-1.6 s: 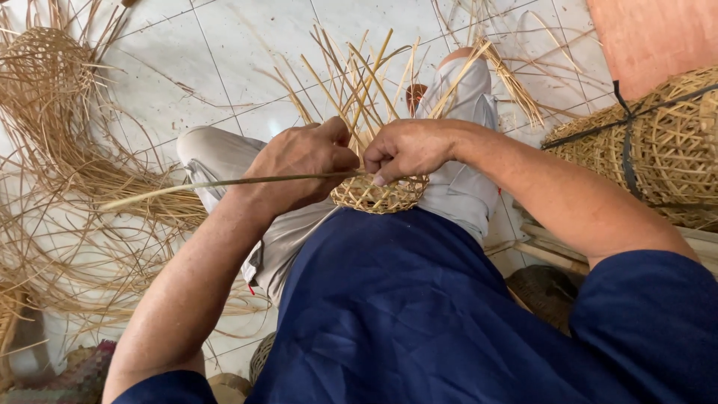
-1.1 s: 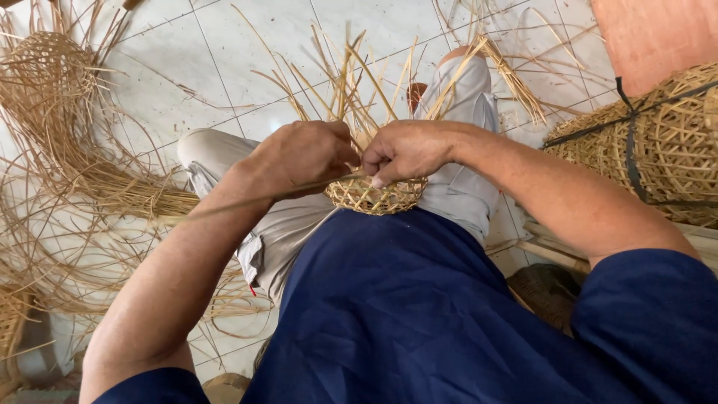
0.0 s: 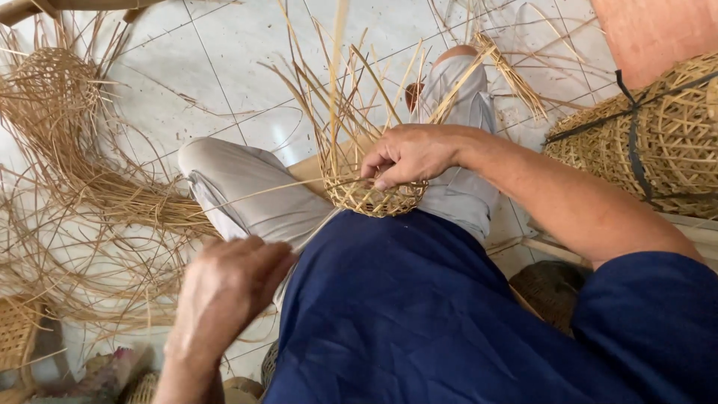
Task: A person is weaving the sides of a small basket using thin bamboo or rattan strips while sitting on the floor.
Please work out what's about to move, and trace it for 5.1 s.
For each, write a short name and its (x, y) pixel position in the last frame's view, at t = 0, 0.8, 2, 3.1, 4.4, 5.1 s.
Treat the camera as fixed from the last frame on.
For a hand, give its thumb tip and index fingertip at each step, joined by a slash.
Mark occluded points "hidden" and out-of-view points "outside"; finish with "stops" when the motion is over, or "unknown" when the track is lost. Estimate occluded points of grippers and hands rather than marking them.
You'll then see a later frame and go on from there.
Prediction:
left hand: (292, 253)/(278, 263) (299, 97)/(288, 86) (371, 196)/(361, 172) (363, 177)/(358, 173) (368, 178)/(366, 172) (369, 181)/(369, 175)
right hand: (376, 190)/(371, 191) (377, 199)/(401, 193) (378, 186)/(397, 174) (379, 184)/(392, 185) (379, 169)/(399, 181) (377, 170)/(392, 185)

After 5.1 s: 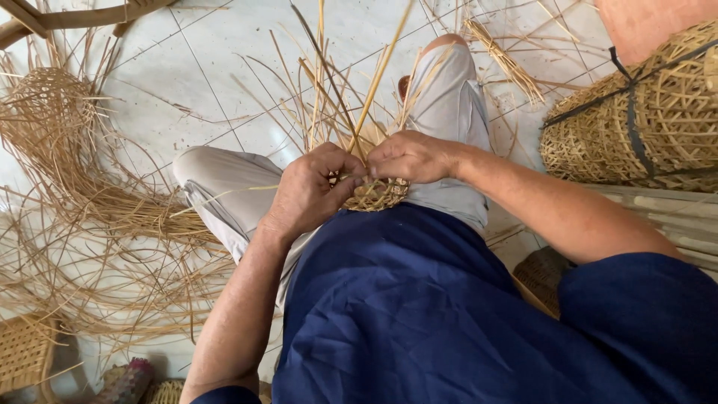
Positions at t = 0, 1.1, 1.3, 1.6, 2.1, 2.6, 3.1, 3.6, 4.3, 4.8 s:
small half-woven bamboo basket: (369, 185) (367, 172) (370, 175) (368, 176) (369, 175) (367, 179) (365, 175) (370, 178) (377, 173) (377, 171)
left hand: (361, 180)/(361, 174) (369, 176)/(356, 153) (369, 172)/(360, 152) (367, 172)/(359, 152) (366, 177)/(358, 156) (370, 180)/(360, 160) (368, 178)/(357, 155) (374, 175)/(366, 153) (383, 175)/(369, 148) (384, 169)/(370, 150)
right hand: (369, 168)/(386, 182) (374, 173)/(384, 163) (377, 171)/(387, 160) (365, 159)/(384, 165) (365, 151)/(378, 155) (352, 158)/(367, 151) (366, 137)/(369, 149) (369, 150)/(365, 135) (390, 171)/(386, 152) (390, 165)/(395, 158)

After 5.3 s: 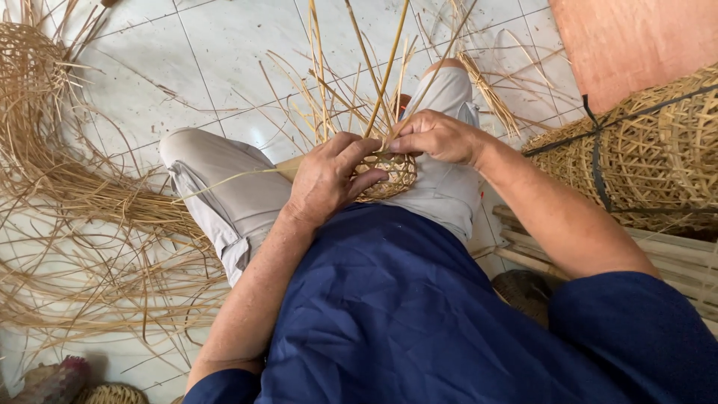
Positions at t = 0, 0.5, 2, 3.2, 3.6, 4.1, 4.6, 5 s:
left hand: (386, 174)/(381, 147) (384, 174)/(377, 152) (374, 148)/(373, 148) (375, 159)/(372, 156) (375, 158)/(374, 155) (386, 181)/(381, 151) (340, 176)/(340, 175) (352, 191)/(348, 160)
right hand: (387, 147)/(401, 163) (389, 153)/(385, 156) (384, 161)/(383, 161) (384, 147)/(389, 168) (382, 164)/(382, 171) (387, 169)/(384, 174) (382, 169)/(377, 172) (379, 163)/(373, 164)

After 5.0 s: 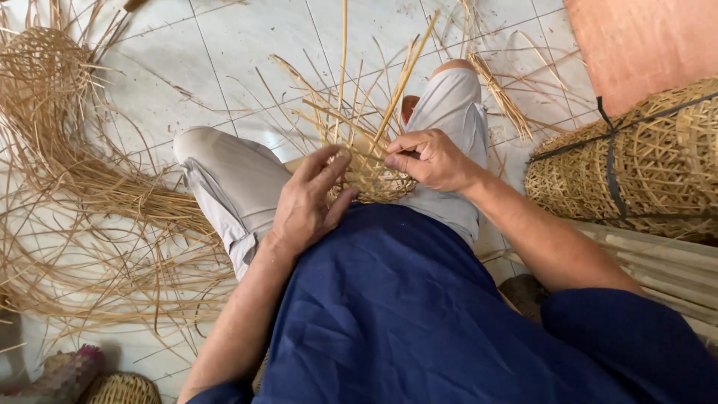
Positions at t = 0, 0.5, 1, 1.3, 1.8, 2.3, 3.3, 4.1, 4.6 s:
left hand: (357, 188)/(353, 157) (363, 169)/(369, 135) (369, 165)/(364, 151) (357, 165)/(347, 170) (346, 161)/(347, 163) (359, 169)/(337, 169) (395, 187)/(373, 142) (380, 188)/(359, 151) (382, 196)/(368, 155)
right hand: (385, 160)/(379, 162) (381, 167)/(375, 167) (378, 175)/(377, 176) (381, 172)/(379, 172) (384, 171)/(383, 176) (388, 166)/(395, 174) (403, 145)/(404, 150) (380, 177)/(384, 168) (388, 165)/(397, 169)

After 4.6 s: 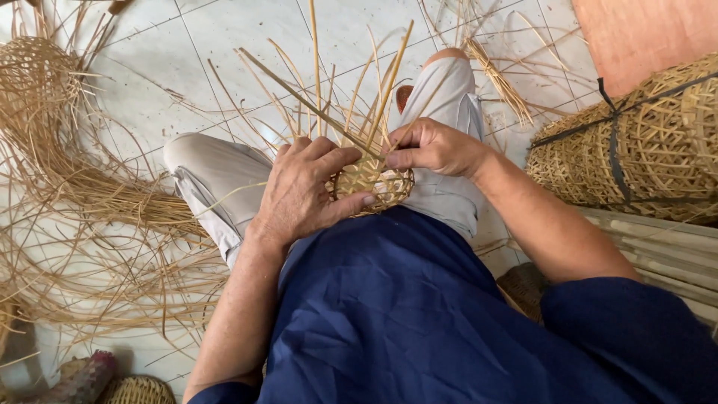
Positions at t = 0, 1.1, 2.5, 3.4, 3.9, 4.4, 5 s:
left hand: (375, 199)/(358, 157) (372, 198)/(362, 156) (391, 204)/(376, 156) (386, 198)/(374, 155) (391, 197)/(375, 160) (377, 193)/(362, 156) (383, 192)/(370, 152)
right hand: (379, 167)/(389, 170) (385, 161)/(394, 168) (397, 180)/(389, 154) (395, 165)/(386, 144) (375, 146)/(374, 133) (367, 132)/(368, 105) (377, 126)/(357, 128)

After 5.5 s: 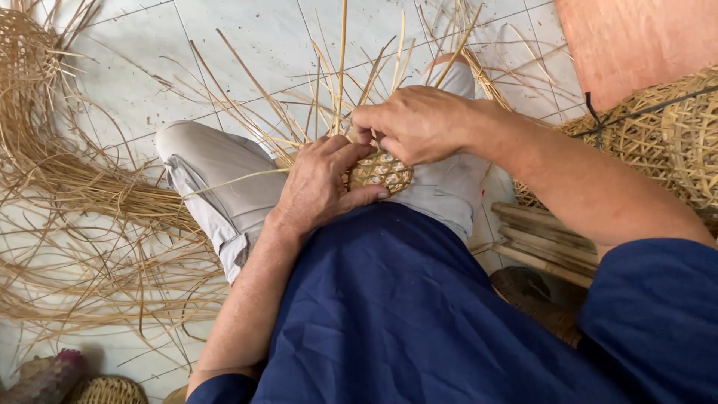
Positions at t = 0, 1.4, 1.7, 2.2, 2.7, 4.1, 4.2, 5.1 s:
small half-woven bamboo basket: (375, 171) (372, 177) (373, 173) (372, 183) (360, 179) (358, 191) (359, 191) (367, 182)
left hand: (388, 193)/(372, 154) (381, 204)/(348, 151) (369, 202)/(355, 160) (347, 164)/(364, 156) (338, 137)/(349, 123) (343, 179)/(342, 178) (340, 181)/(342, 178) (260, 221)/(251, 220)
right hand: (384, 136)/(364, 136) (378, 176)/(397, 169) (380, 160)/(402, 162) (371, 174)/(386, 181) (364, 173)/(379, 178) (361, 185)/(366, 187) (360, 185)/(365, 187) (379, 179)/(390, 186)

